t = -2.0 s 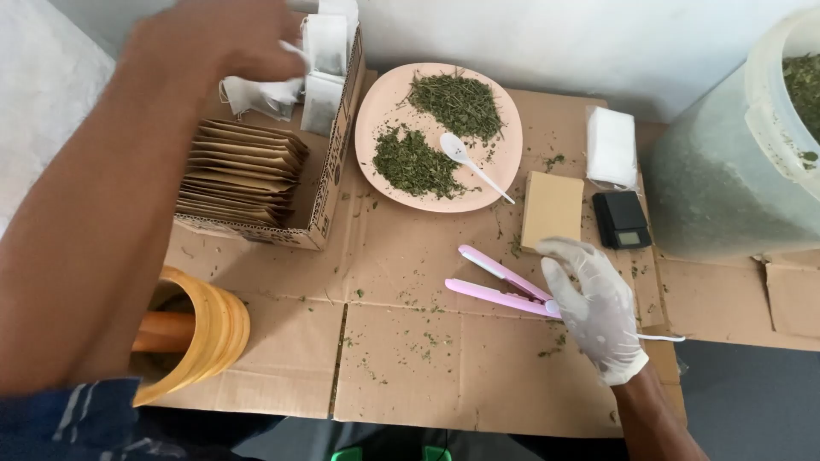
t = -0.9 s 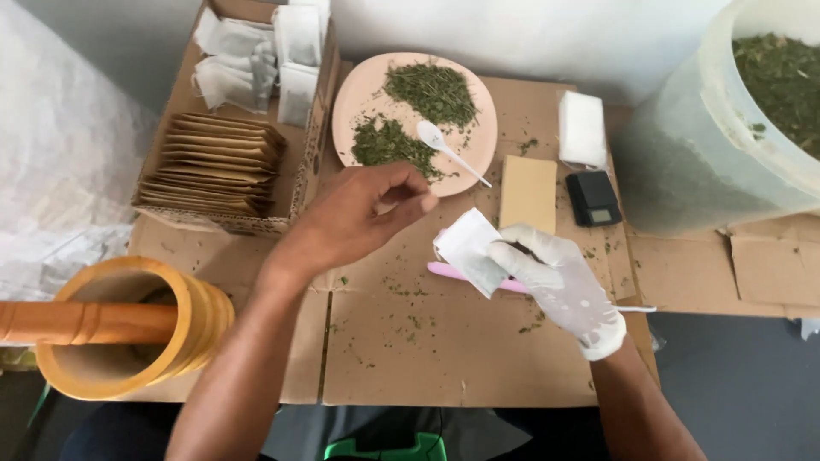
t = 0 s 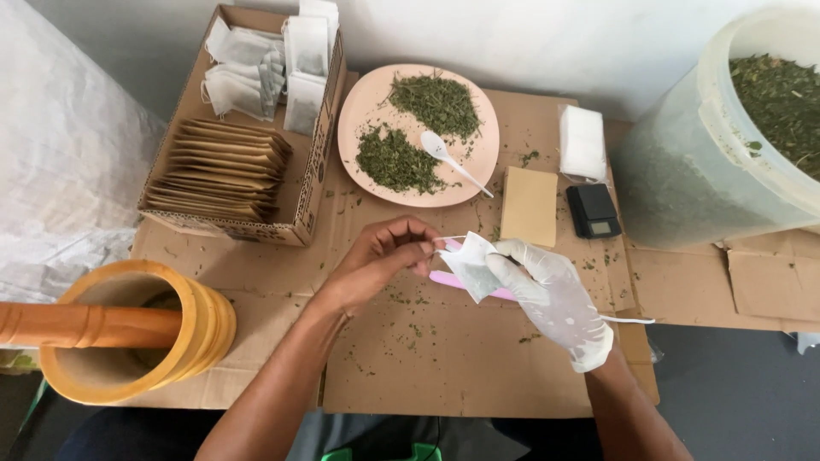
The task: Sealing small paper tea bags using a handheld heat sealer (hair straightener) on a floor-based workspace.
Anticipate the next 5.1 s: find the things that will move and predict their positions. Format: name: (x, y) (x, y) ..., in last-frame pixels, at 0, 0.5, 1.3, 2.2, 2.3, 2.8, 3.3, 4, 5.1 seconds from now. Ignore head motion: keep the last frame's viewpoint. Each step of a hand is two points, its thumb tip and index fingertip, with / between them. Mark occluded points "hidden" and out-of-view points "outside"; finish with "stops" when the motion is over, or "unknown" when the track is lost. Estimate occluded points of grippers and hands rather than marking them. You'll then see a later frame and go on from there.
white paper tea bag with string: (474, 266) (467, 278) (478, 265) (461, 263) (455, 256) (417, 234) (438, 259) (450, 277) (444, 285)
pink hair straightener: (497, 291) (497, 291) (497, 291) (497, 291) (497, 291) (484, 269) stops
left hand: (431, 249)/(442, 242) (444, 251)/(446, 260) (360, 210)/(368, 250) (456, 280)/(435, 208) (449, 275)/(431, 200) (405, 248)/(408, 184) (424, 272)/(436, 214) (437, 285)/(456, 232) (435, 285)/(444, 227)
right hand: (489, 263)/(490, 259) (486, 274)/(481, 271) (495, 262)/(491, 267) (472, 272)/(466, 268) (481, 268)/(486, 252) (479, 292)/(490, 256) (484, 297)/(491, 246) (477, 289)/(481, 261) (474, 294)/(485, 263)

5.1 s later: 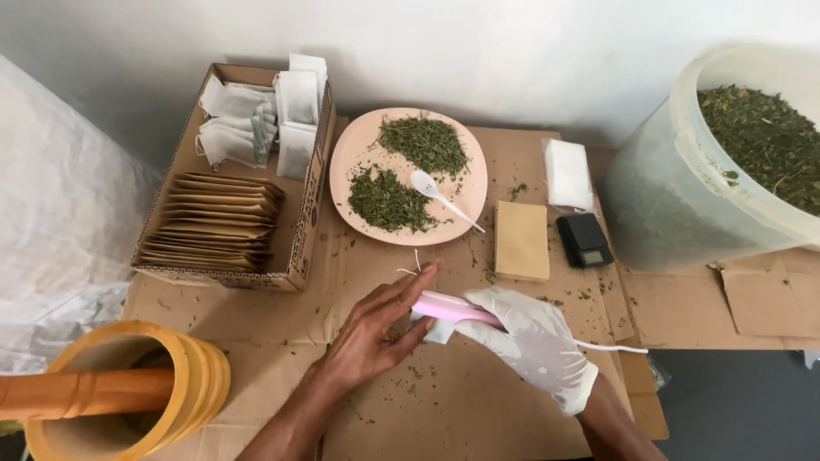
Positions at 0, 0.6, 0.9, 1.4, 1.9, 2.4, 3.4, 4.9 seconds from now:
white paper tea bag with string: (437, 325) (439, 319) (439, 319) (435, 299) (434, 300) (436, 319) (431, 317) (411, 276)
pink hair straightener: (468, 311) (468, 308) (467, 311) (464, 306) (461, 306) (460, 310) (457, 302) (472, 281)
left hand: (429, 325)/(432, 268) (428, 322)/(429, 262) (433, 328)/(428, 263) (428, 325)/(423, 262) (427, 325)/(422, 264) (430, 330)/(421, 260) (425, 312)/(416, 248) (406, 278)/(394, 215)
right hand: (467, 333)/(476, 300) (469, 329)/(475, 298) (465, 330)/(476, 299) (463, 320)/(467, 287) (461, 317)/(465, 285) (459, 329)/(458, 305) (455, 321)/(462, 293) (461, 302)/(469, 260)

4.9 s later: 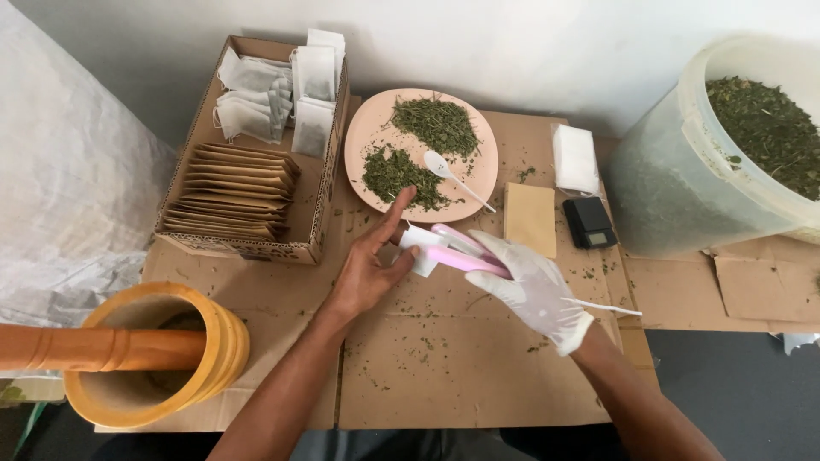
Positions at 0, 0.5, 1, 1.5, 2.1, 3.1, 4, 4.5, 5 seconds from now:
white paper tea bag with string: (420, 250) (414, 239) (412, 237) (410, 239) (422, 252) (432, 269) (467, 265) (451, 309) (463, 296)
pink hair straightener: (478, 257) (492, 285) (495, 291) stops
kraft paper sachet: (530, 219) (530, 219) (530, 219) (532, 215) (507, 213) (419, 301) (422, 280) (434, 277) (445, 262)
left hand: (414, 252)/(406, 190) (407, 243)/(387, 177) (406, 241)/(390, 178) (406, 242)/(390, 179) (414, 255)/(401, 186) (428, 277)/(440, 217) (408, 270)/(357, 182) (422, 287)/(408, 207) (449, 294)/(466, 260)
right hand: (467, 276)/(474, 237) (484, 307)/(487, 263) (525, 266)/(526, 232) (536, 250)/(532, 235) (537, 202)/(531, 189) (436, 278)/(430, 242) (473, 259)/(458, 251) (448, 293)/(447, 287) (444, 277)/(454, 276)

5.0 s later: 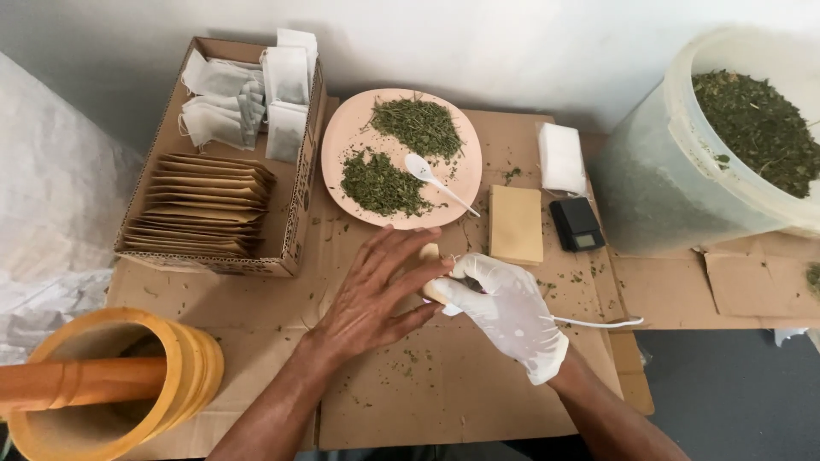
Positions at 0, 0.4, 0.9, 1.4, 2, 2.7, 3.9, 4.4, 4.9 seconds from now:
white paper tea bag with string: (451, 307) (458, 314) hidden hidden hidden (457, 249) (466, 258) (472, 266) (460, 266)
kraft paper sachet: (430, 275) (437, 292) (440, 287) (440, 293) (449, 309) (441, 294) (425, 281) (430, 284) (421, 277)
left hand: (437, 303)/(453, 270) (440, 309)/(451, 267) (433, 309)/(446, 266) (431, 305)/(446, 257) (442, 322)/(462, 271) (460, 320)/(448, 255) (454, 311)/(416, 238) (451, 314)/(420, 241) (444, 300)/(409, 236)
right hand: (430, 287)/(441, 286) (434, 286)/(450, 304) (441, 280)/(460, 300) (449, 285)/(464, 285) (472, 303)/(441, 272) (461, 288)/(451, 258) (461, 266)/(500, 184) (475, 270)/(470, 256) (460, 283)/(470, 283)

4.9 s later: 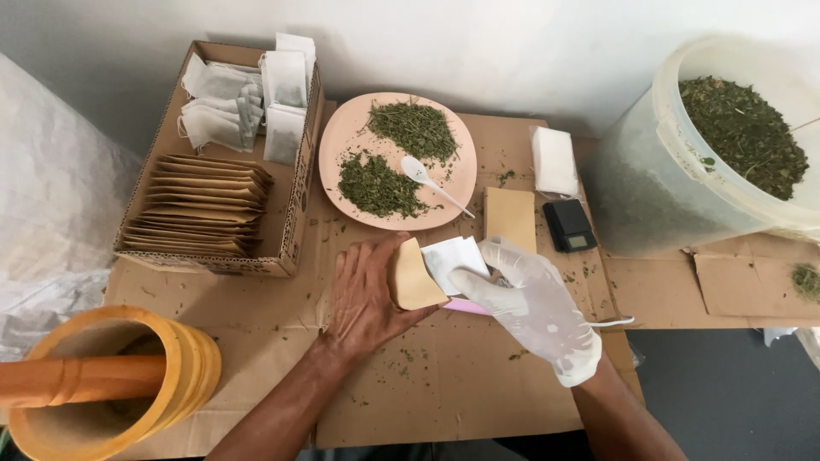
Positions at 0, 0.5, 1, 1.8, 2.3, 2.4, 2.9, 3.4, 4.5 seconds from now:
kraft paper sachet: (415, 277) (411, 275) (411, 282) (420, 284) (432, 253) (441, 246) (436, 268) (431, 267) (402, 250)
left hand: (438, 299)/(404, 236) (433, 294)/(398, 233) (421, 292)/(407, 247) (435, 284)/(422, 251) (403, 277)/(345, 200) (368, 248)/(387, 223) (391, 270)/(407, 284) (397, 272)/(399, 295) (377, 269)/(382, 260)
right hand: (454, 281)/(464, 281) (438, 277)/(436, 276) (410, 316)/(405, 298) (408, 320)/(400, 282) (452, 267)/(440, 249) (456, 264)/(444, 240) (431, 297)/(422, 245) (453, 289)/(431, 242) (457, 261)/(478, 230)

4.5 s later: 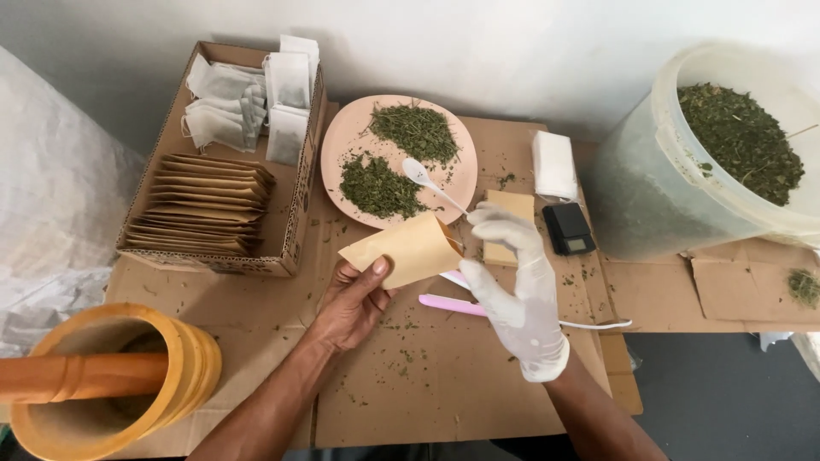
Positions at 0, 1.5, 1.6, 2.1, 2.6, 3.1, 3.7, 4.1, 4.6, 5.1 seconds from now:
kraft paper sachet: (402, 251) (425, 307) (423, 308) (415, 309) (421, 313) (416, 322) (412, 329) (410, 313) (415, 293) (416, 273)
left hand: (377, 270)/(383, 261) (422, 305)/(428, 285) (422, 298)/(426, 284) (414, 292)/(420, 281) (398, 284)/(408, 271) (395, 291)/(410, 281) (401, 291)/(407, 282) (402, 282)/(404, 274) (404, 292)/(411, 254) (400, 291)/(407, 270)
right hand: (457, 261)/(477, 231) (451, 278)/(426, 233) (446, 284)/(438, 224) (429, 289)/(438, 292) (441, 290)/(434, 272) (448, 289)/(428, 277) (433, 290)/(430, 287) (438, 292)/(435, 275) (445, 271)/(440, 268) (471, 290)/(486, 248)

